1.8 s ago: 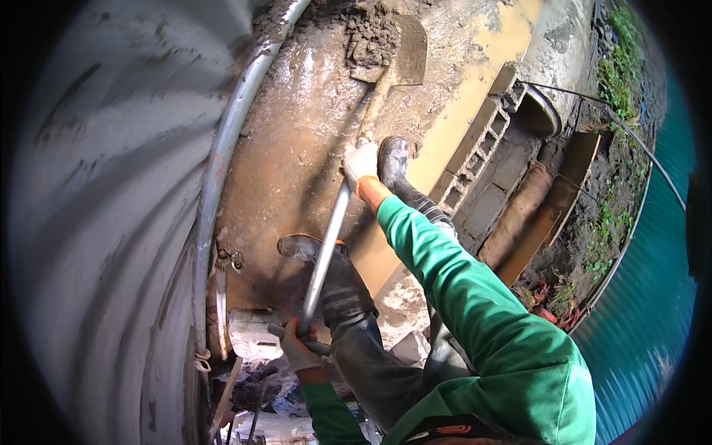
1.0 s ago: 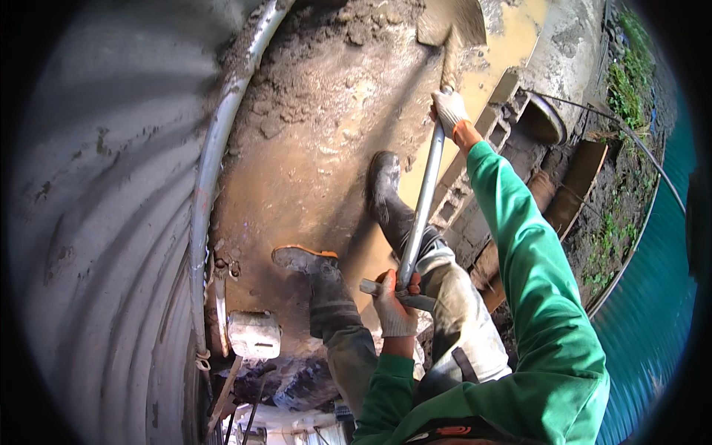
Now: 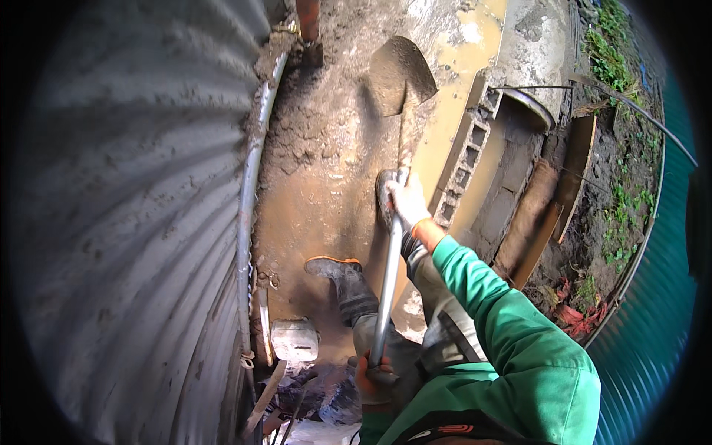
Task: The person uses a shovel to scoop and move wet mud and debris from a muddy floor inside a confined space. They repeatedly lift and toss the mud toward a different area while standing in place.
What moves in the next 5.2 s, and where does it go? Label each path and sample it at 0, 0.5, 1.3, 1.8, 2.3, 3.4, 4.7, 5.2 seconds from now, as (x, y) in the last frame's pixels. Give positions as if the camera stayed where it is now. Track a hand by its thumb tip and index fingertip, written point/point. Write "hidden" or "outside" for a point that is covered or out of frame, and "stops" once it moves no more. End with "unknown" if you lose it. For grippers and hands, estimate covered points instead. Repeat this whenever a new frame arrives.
metal shovel with T-handle: (403, 178) (491, 134) (562, 13) hidden outside outside outside outside
left hand: (357, 360)/(368, 348) (498, 339)/(503, 273) (463, 15)/(472, 24) outside outside outside outside outside
right hand: (389, 186)/(399, 178) (437, 104)/(437, 108) unknown

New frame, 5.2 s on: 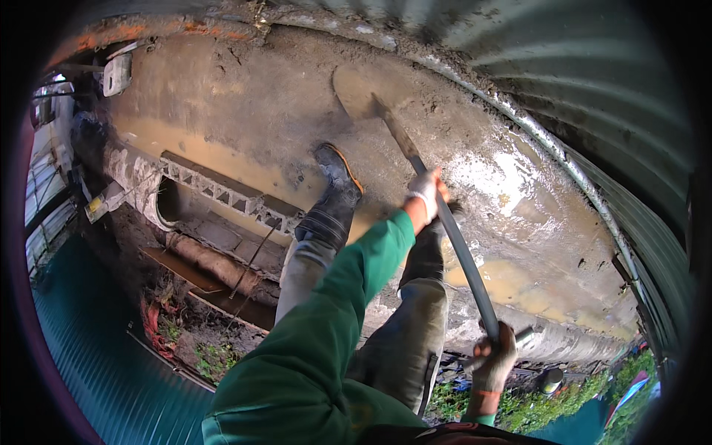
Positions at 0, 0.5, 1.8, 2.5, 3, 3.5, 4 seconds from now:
metal shovel with T-handle: (421, 169) (390, 188) (366, 157) (419, 182) (253, 178) (426, 239) (240, 144)
left hand: (438, 163)/(435, 174) (383, 142)/(375, 151) (379, 156)/(373, 164) (447, 198)/(445, 202) (273, 153)/(273, 165) (454, 246)/(451, 254) (287, 137)/(291, 143)
right hand: (508, 323)/(497, 320) (452, 304)/(451, 300) (419, 338)/(423, 334) (490, 363)/(475, 361) (321, 326)/(325, 314) (488, 393)/(498, 385) (294, 277)/(266, 286)

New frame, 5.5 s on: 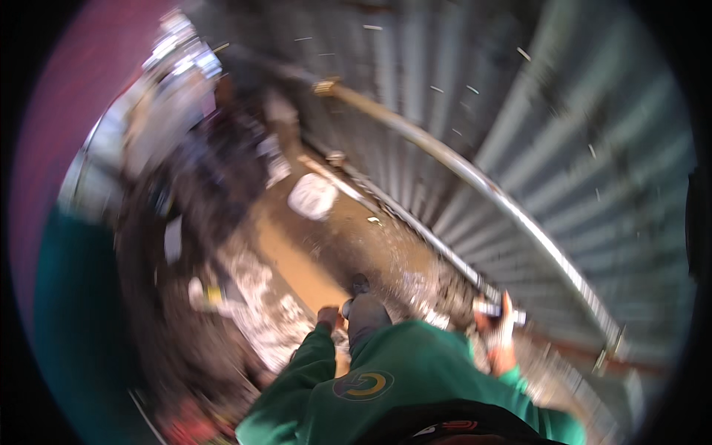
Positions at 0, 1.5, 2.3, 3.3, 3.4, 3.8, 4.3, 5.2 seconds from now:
metal shovel with T-handle: (489, 309) (407, 305) (411, 319) (448, 330) (443, 325) (431, 318) (403, 322) (365, 267)
left hand: (339, 308)/(338, 311) (394, 256)/(391, 258) (417, 316)/(412, 315) (458, 327)/(456, 319) (445, 325)/(443, 317) (435, 320)/(432, 313) (421, 317)/(415, 313) (363, 269)/(361, 263)
right hand: (505, 294)/(491, 291) (351, 282)/(364, 283) (352, 322)/(370, 337) (357, 367)/(352, 367) (338, 366)/(333, 366) (320, 362)/(316, 363) (283, 344)/(276, 351) (285, 244)/(285, 250)

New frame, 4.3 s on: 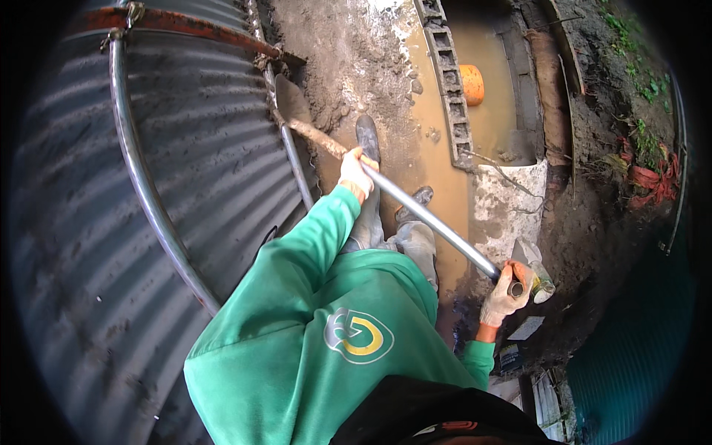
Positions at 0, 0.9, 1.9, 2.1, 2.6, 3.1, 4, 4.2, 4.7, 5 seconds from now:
metal shovel with T-handle: (373, 176) (383, 216) (333, 158) (340, 155) (365, 171) (388, 254) (535, 270) (506, 259) (425, 238) (427, 218)
left hand: (356, 147)/(358, 160) (387, 209)/(385, 218) (340, 148)/(334, 155) (343, 137)/(337, 143) (364, 152)/(354, 160) (387, 237)/(381, 243) (538, 272)/(536, 265) (513, 264)/(508, 265) (422, 217)/(421, 224) (436, 220)/(434, 223)
right hand: (503, 270)/(517, 265) (429, 309)/(435, 300) (358, 255)/(363, 248) (372, 237)/(374, 229) (419, 233)/(416, 236) (447, 332)/(443, 335) (465, 334)/(461, 335) (467, 342)/(461, 343) (462, 329)/(460, 324) (464, 313)/(459, 311)

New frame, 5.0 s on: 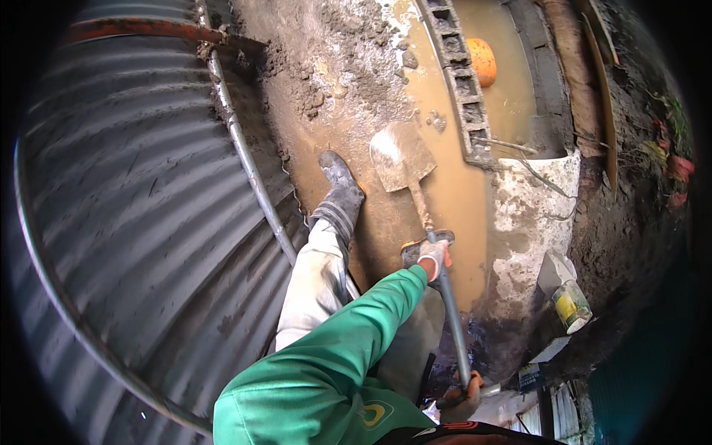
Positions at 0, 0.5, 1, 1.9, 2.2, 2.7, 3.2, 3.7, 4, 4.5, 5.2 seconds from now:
metal shovel with T-handle: (432, 239) (380, 126) (382, 181) (282, 139) (285, 142) (313, 146) (365, 233) (541, 292) (548, 293) (435, 262) (455, 242)
left hand: (445, 239)/(442, 243) (399, 116)/(396, 123) (400, 178)/(396, 185) (302, 138)/(300, 141) (301, 147)/(298, 149) (326, 141)/(325, 144) (368, 206)/(366, 217) (537, 328)/(535, 317) (550, 341)/(551, 329) (437, 246)/(431, 253) (453, 231)/(450, 236)
right hand: (480, 378)/(474, 373) (473, 270)/(473, 268) (433, 359)/(438, 349) (311, 265)/(316, 262) (330, 265)/(323, 265) (393, 249)/(389, 254) (430, 340)/(424, 344) (435, 376)/(428, 375) (458, 370)/(451, 369) (450, 388)/(442, 385) (470, 353)/(465, 355)

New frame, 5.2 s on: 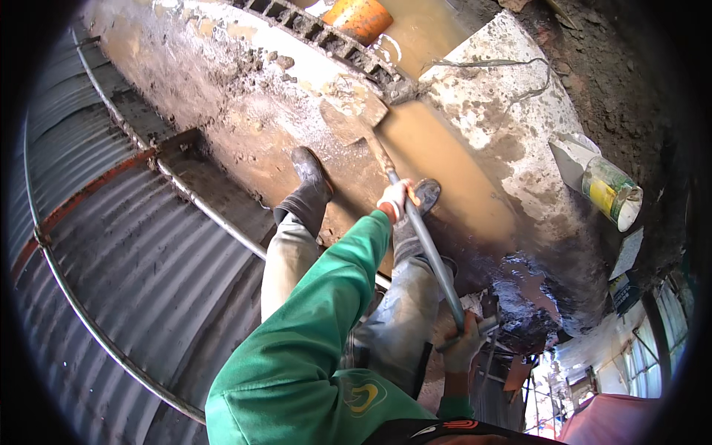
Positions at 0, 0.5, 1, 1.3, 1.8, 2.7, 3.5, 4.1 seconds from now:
metal shovel with T-handle: (400, 191) (320, 111) (241, 63) (210, 70) (210, 176) (351, 194) (291, 167) (177, 90)
left hand: (410, 179)/(410, 187) (342, 105)/(343, 108) (255, 51)/(254, 56) (222, 60)/(220, 67) (225, 151)/(224, 158) (394, 206)/(382, 202) (319, 164)/(321, 172) (186, 73)/(188, 80)
right hand: (474, 312)/(469, 315) (413, 213)/(410, 218) (288, 121)/(286, 126) (282, 127)/(281, 134) (303, 312)/(297, 315) (450, 385)/(442, 375) (352, 310)/(352, 303) (234, 134)/(236, 140)

